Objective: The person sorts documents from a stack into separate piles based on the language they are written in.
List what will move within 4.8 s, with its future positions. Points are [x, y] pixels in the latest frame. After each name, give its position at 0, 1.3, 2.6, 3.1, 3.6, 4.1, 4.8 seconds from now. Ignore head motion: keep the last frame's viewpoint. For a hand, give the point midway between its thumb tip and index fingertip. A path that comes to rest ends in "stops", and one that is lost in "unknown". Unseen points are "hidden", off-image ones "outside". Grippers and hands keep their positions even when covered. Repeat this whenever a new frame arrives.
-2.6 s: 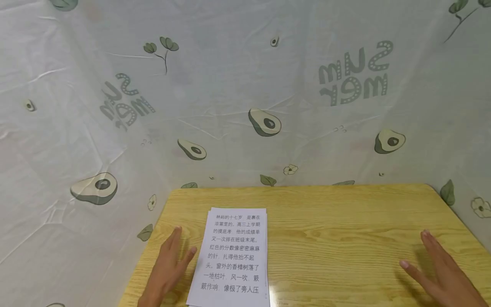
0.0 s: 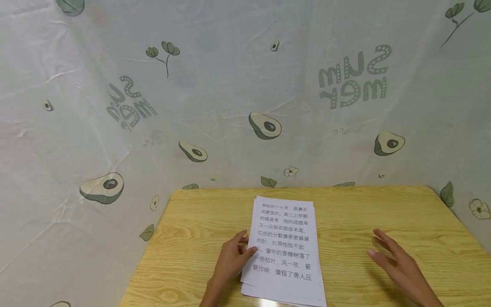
stack of printed papers: [283, 251] [302, 257] [323, 289] stops
sheet with Chinese text: [283, 243] [299, 244] [294, 238] [295, 236] stops
left hand: [256, 239] [275, 245] [270, 226] [271, 231] [270, 225] stops
right hand: [376, 237] [333, 236] [328, 232] stops

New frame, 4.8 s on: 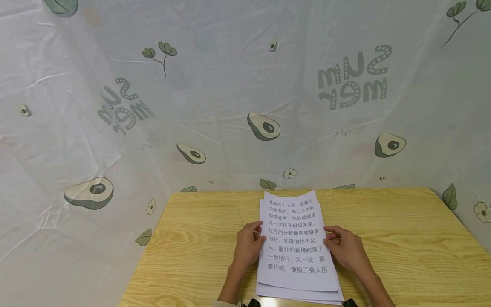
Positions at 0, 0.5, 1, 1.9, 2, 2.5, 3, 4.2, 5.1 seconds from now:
sheet with Chinese text: [295, 239] [294, 234] [293, 229] [283, 233] [281, 233] [271, 235] [261, 237] [233, 240] [225, 242]
left hand: [268, 231] [266, 229] [265, 226] [256, 230] [254, 230] [244, 232] [235, 233] [208, 236] [201, 236]
right hand: [329, 235] [330, 232] [331, 229] [320, 231] [318, 232] [308, 232] [297, 234] [268, 239] [258, 240]

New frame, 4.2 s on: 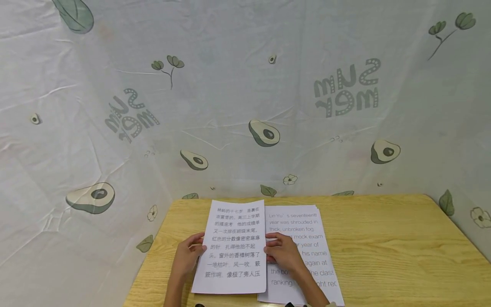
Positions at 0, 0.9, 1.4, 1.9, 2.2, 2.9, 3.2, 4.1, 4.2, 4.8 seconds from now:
left hand: [209, 240] [203, 241] [199, 241] [216, 235] [233, 233] [260, 232] [264, 232] stops
right hand: [269, 243] [260, 244] [261, 242] [283, 238] [302, 236] [331, 235] [333, 237] [327, 240] stops

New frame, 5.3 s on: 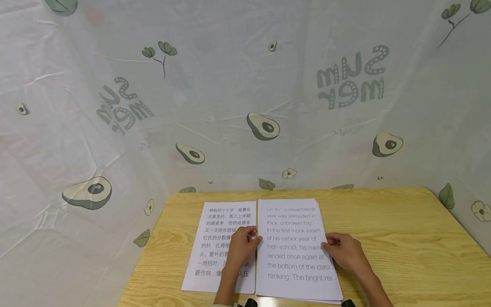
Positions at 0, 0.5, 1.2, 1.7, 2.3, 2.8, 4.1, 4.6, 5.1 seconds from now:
sheet with English text: [294, 245] [295, 245] [297, 244] [299, 240] [297, 233] [305, 233] [360, 243] [370, 244] [376, 244]
left hand: [264, 233] [266, 233] [269, 231] [268, 227] [265, 224] [272, 225] [325, 230] [334, 231] [338, 231]
right hand: [329, 239] [327, 238] [329, 237] [334, 233] [334, 227] [340, 226] [398, 237] [409, 238] [413, 237]

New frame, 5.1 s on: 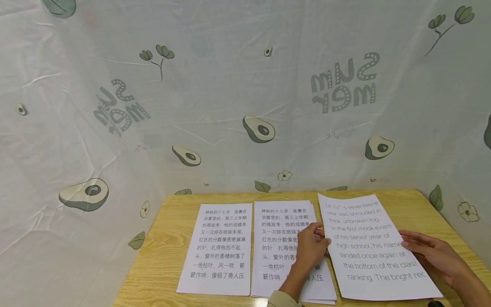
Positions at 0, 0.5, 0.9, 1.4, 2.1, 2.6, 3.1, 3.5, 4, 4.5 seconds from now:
left hand: [332, 232] [333, 233] [328, 228] [301, 226] [267, 228] [259, 231] [259, 233] [261, 235] [263, 234] [266, 233]
right hand: [404, 237] [398, 240] [406, 239] [366, 234] [329, 235] [327, 237] [326, 240] stops

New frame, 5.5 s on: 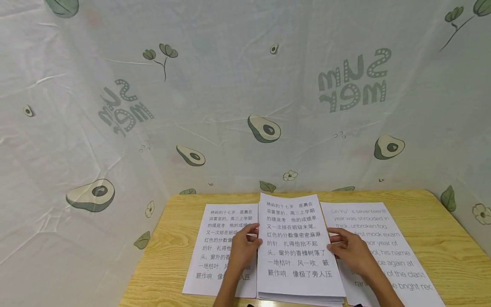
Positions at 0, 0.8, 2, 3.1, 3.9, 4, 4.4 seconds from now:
sheet with Chinese text: [295, 242] [294, 239] [262, 241] [227, 242] stops
left hand: [265, 233] [264, 230] [235, 232] [201, 233] [200, 234] [199, 234] [197, 232]
right hand: [332, 237] [332, 234] [298, 238] [260, 240] [258, 240] [259, 240] [266, 240]

